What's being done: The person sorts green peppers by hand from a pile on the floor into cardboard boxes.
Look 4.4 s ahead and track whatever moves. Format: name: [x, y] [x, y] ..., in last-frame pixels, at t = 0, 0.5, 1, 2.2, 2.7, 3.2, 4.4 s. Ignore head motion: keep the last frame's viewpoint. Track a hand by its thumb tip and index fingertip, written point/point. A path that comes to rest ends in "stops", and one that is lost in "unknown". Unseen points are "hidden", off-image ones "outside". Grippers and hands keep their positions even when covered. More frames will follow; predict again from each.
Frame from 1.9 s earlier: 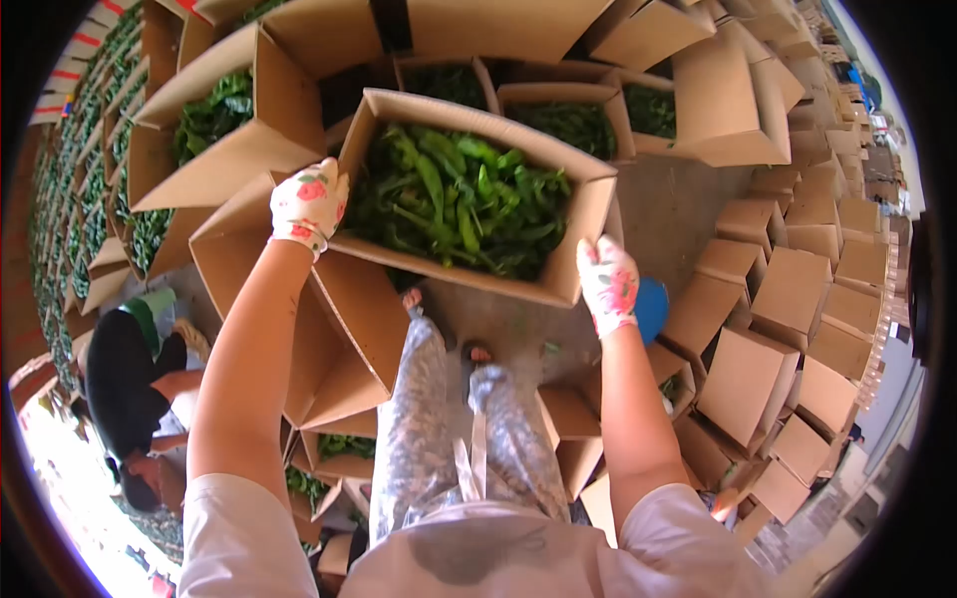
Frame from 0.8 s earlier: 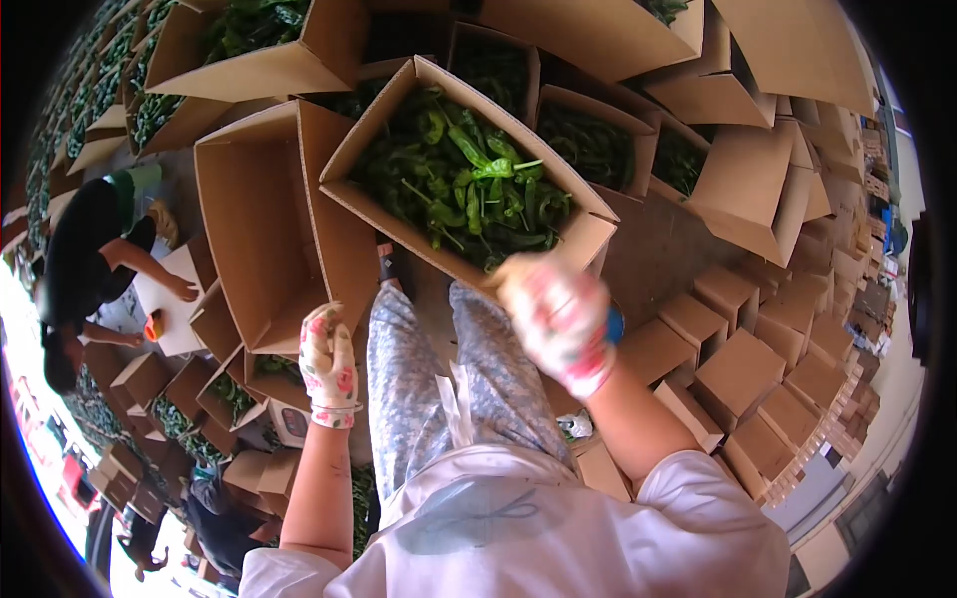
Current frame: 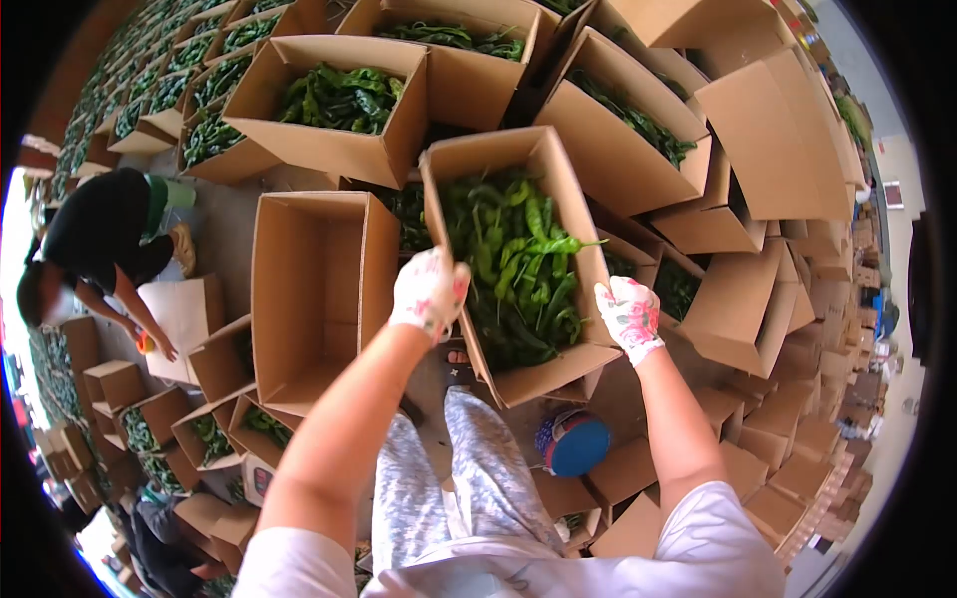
cardboard box of green peppers: [516, 262] [463, 168] [141, 384] hidden hidden hidden hidden
open cardboard box: [321, 296] [323, 298] [317, 476] [196, 554] [162, 558] [188, 593] outside
left hand: [458, 289]/[444, 281] [267, 345]/[234, 322] [291, 559]/[288, 551] outside outside outside outside
right hand: [596, 289]/[612, 299] [532, 213]/[541, 216] [333, 529]/[269, 513] [190, 575]/[188, 569] [158, 571]/[155, 565] outside/[180, 594] outside

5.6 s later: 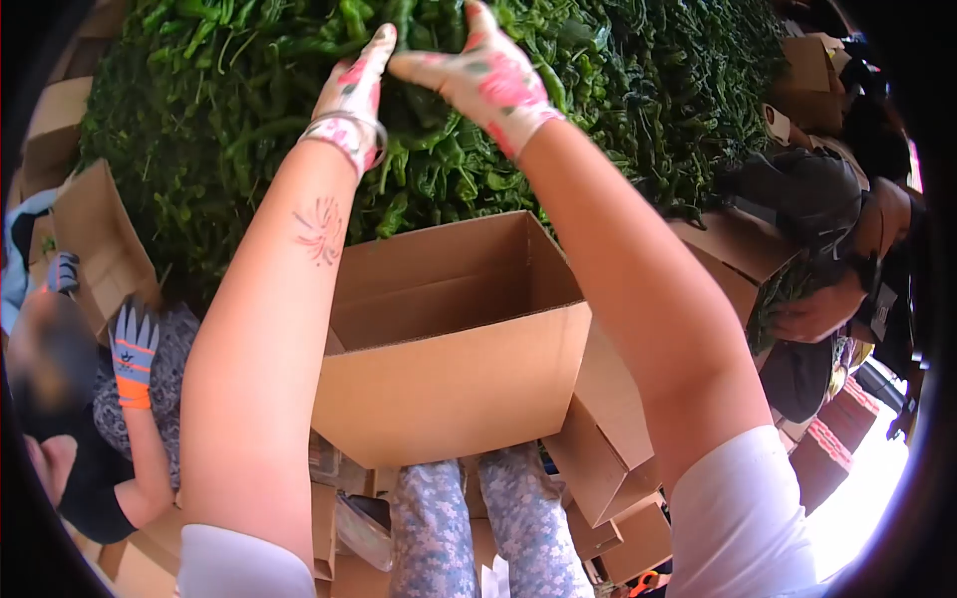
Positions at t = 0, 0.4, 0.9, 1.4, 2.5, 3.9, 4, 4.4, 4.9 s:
open cardboard box: [446, 341] [446, 341] [440, 397] [448, 363] stops
bunch of green peppers: [416, 75] [392, 244] [438, 384] [438, 384] hidden hidden hidden hidden hidden
bunch of green peppers: hidden hidden hidden hidden hidden [443, 213] [440, 222] [442, 239] [442, 319]
left hand: [392, 28]/[368, 47] [369, 275]/[371, 238] [415, 481]/[409, 469] [355, 291]/[372, 283] [334, 315]/[345, 310] [371, 208]/[348, 232] [379, 201]/[358, 224] [433, 224]/[435, 223] [404, 355]/[393, 330]
right hand: [402, 56]/[479, 8] [441, 293]/[439, 188] [530, 478]/[532, 462] [535, 230]/[527, 203] [507, 327]/[502, 306] [528, 183]/[571, 192] [498, 191]/[545, 190] [454, 238]/[469, 200] [480, 301]/[480, 280]

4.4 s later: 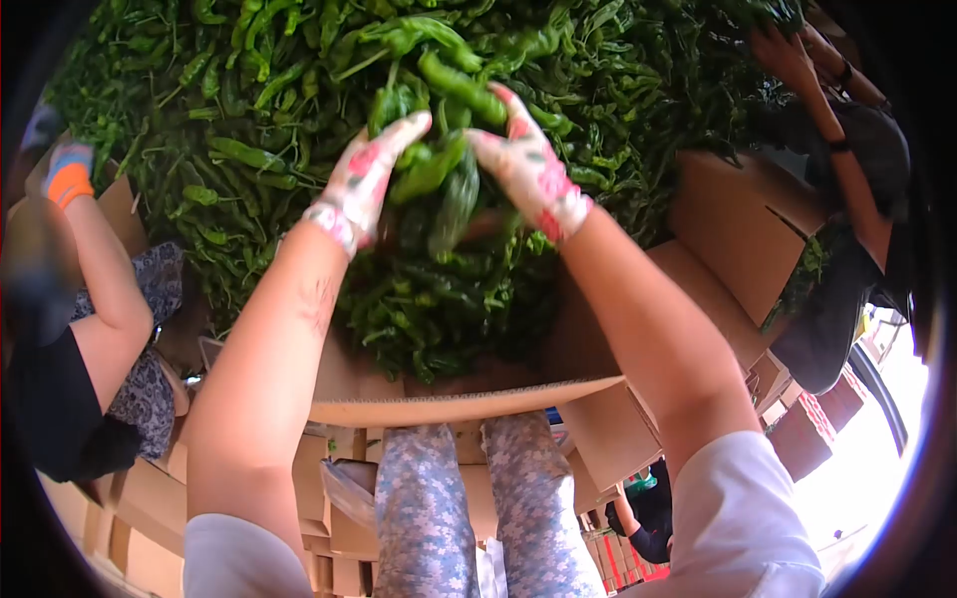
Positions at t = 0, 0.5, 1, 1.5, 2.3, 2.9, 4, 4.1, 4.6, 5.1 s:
open cardboard box: [464, 326] [464, 326] [464, 326] [464, 326] [464, 326] [464, 326] [464, 326] [464, 326] [464, 326] [448, 418]
bunch of green peppers: [441, 142] [440, 252] [440, 252] [440, 252] hidden hidden hidden hidden hidden hidden
bunch of green peppers: hidden hidden [461, 14] [441, 21] [455, 13] [410, 236] hidden hidden hidden hidden
bunch of green peppers: hidden hidden hidden hidden hidden hidden [390, 206] [413, 293] [412, 339] [412, 339]
left hand: [429, 111]/[431, 118] [387, 303]/[373, 268] outside/[321, 1] outside [341, 8]/[348, 5] [314, 157]/[300, 177] [375, 292]/[361, 210] [386, 388]/[381, 315] [286, 388]/[259, 362] [296, 467]/[284, 461]
right hand: [460, 132]/[479, 90] [499, 224]/[497, 195] outside outside [490, 25]/[467, 1] [537, 184]/[529, 149] [464, 275]/[425, 181] [480, 345]/[426, 278] [487, 440]/[448, 408] [599, 420]/[615, 414]

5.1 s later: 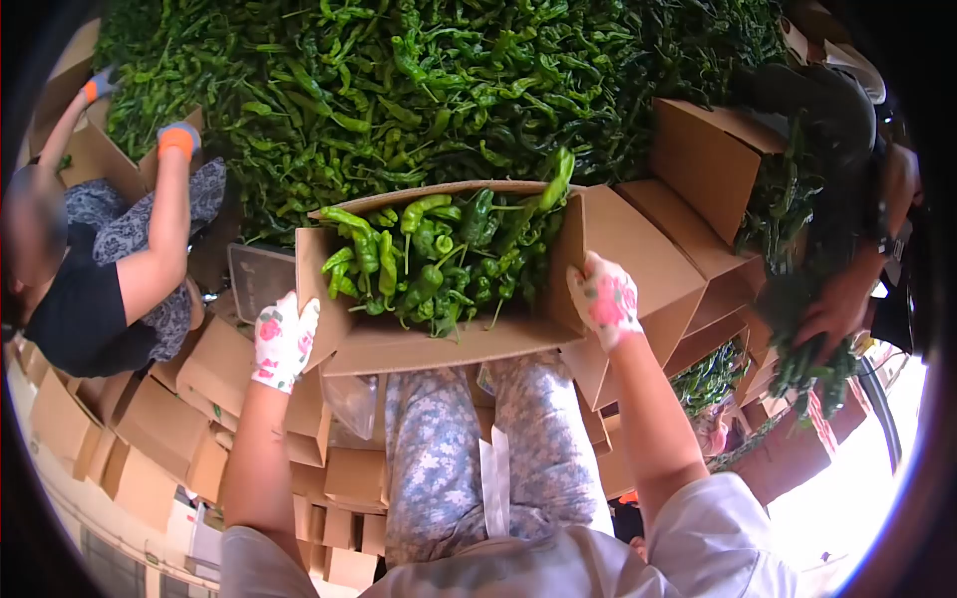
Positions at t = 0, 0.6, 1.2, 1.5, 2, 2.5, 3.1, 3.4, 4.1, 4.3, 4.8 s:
open cardboard box: [446, 280] [414, 353] [533, 519] [523, 476] [538, 417] [543, 423] [543, 423] [543, 423] [543, 423] [543, 423] hidden
open cardboard box: [640, 277] [640, 277] [640, 277] [640, 277] [640, 277] [585, 292] [482, 438] [350, 423] [428, 353] stops
long green pepper: hidden hidden hidden hidden hidden [560, 491] hidden hidden hidden hidden [679, 509]
left hand: [310, 305]/[300, 306] [209, 388]/[190, 372] [480, 562]/[490, 557] [525, 475]/[522, 469] [564, 428]/[571, 417] [545, 360]/[546, 352] [372, 502]/[375, 495] [306, 464]/[304, 452] [338, 416]/[330, 402] [330, 421]/[325, 411] [438, 436]/[437, 437]
right hand: [574, 277]/[589, 274] [561, 465]/[565, 451] [562, 577]/[568, 571] [536, 530]/[538, 525] [535, 472]/[542, 471] [549, 495]/[546, 492] [577, 507]/[572, 505] [612, 501]/[607, 502] [581, 492]/[579, 495] [605, 506]/[602, 508] [590, 583]/[597, 564]

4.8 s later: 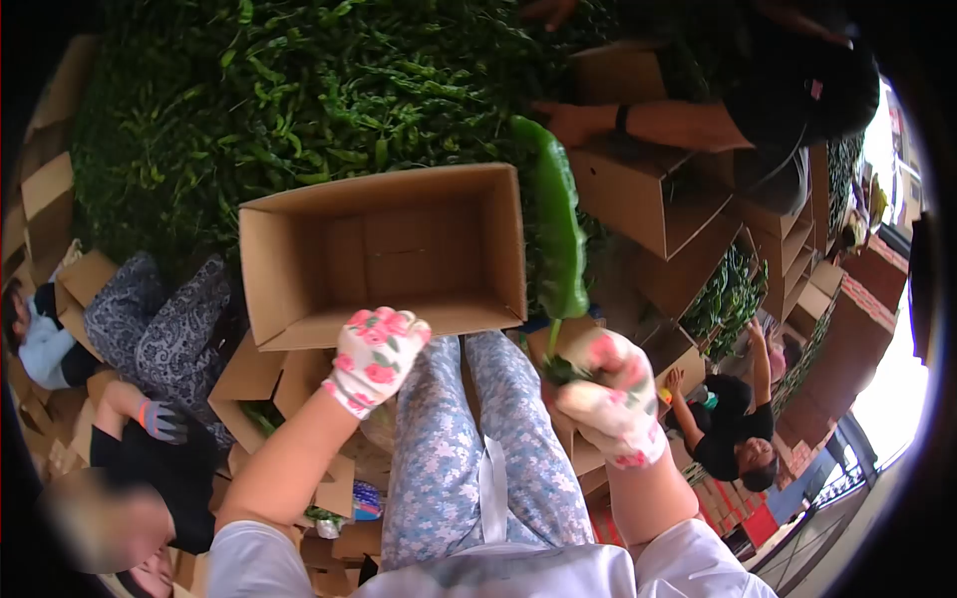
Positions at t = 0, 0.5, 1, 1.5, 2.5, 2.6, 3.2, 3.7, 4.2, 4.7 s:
open cardboard box: [383, 257] [405, 287] [427, 306] [385, 294] [322, 292] [316, 291] [404, 262] [341, 235] [341, 235] [387, 282]
empty cardboard box: hidden hidden [334, 164] [334, 164] [488, 314] [532, 340] [601, 267] stops
long green pepper: [555, 217] hidden hidden hidden hidden hidden [394, 236] stops
slender green pepper: hidden hidden hidden hidden hidden hidden hidden hidden [260, 153] [306, 468]
left hand: [416, 338]/[414, 338] [456, 364]/[452, 357] [468, 309]/[465, 293] [307, 314]/[266, 296] [273, 338]/[283, 299] [244, 340]/[260, 297] [281, 260]/[287, 249] [309, 235]/[298, 213] [238, 254]/[260, 233] [308, 463]/[296, 461]
right hand: [560, 400]/[564, 379] [457, 288]/[455, 284] [458, 311]/[455, 303] [501, 278]/[507, 235] [671, 403]/[668, 374] [682, 427]/[678, 410] [683, 262]/[678, 244] [328, 82]/[329, 69] [275, 169]/[289, 164] [407, 320]/[380, 289]

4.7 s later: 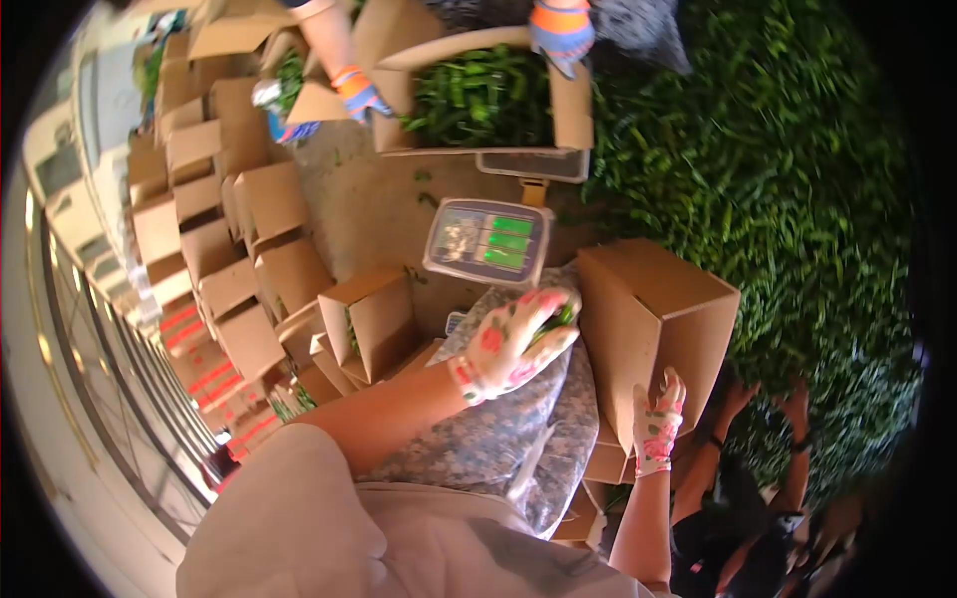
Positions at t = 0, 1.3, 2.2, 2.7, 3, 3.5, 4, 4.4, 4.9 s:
open cardboard box: [655, 341] [652, 338] [640, 346] [640, 346] [640, 346] [640, 346] [640, 346] [640, 346] [707, 377]
bunch of green peppers: hidden hidden [769, 312] [744, 310] [747, 310] [751, 330] [709, 447] [663, 373] [719, 416]
left hand: [569, 330]/[568, 307] [275, 168]/[277, 173] [746, 242]/[735, 215] [766, 284]/[751, 249] [773, 308]/[761, 283] [781, 305]/[776, 304] [699, 431]/[710, 432] [632, 354]/[647, 343] [695, 398]/[697, 379]
right hand: [643, 390]/[670, 371] [639, 382]/[646, 364] [762, 369]/[758, 361] [761, 338]/[756, 337] [756, 327]/[758, 315] [767, 345]/[762, 329] [686, 450]/[695, 432] [629, 408]/[651, 393] [687, 457]/[684, 454]

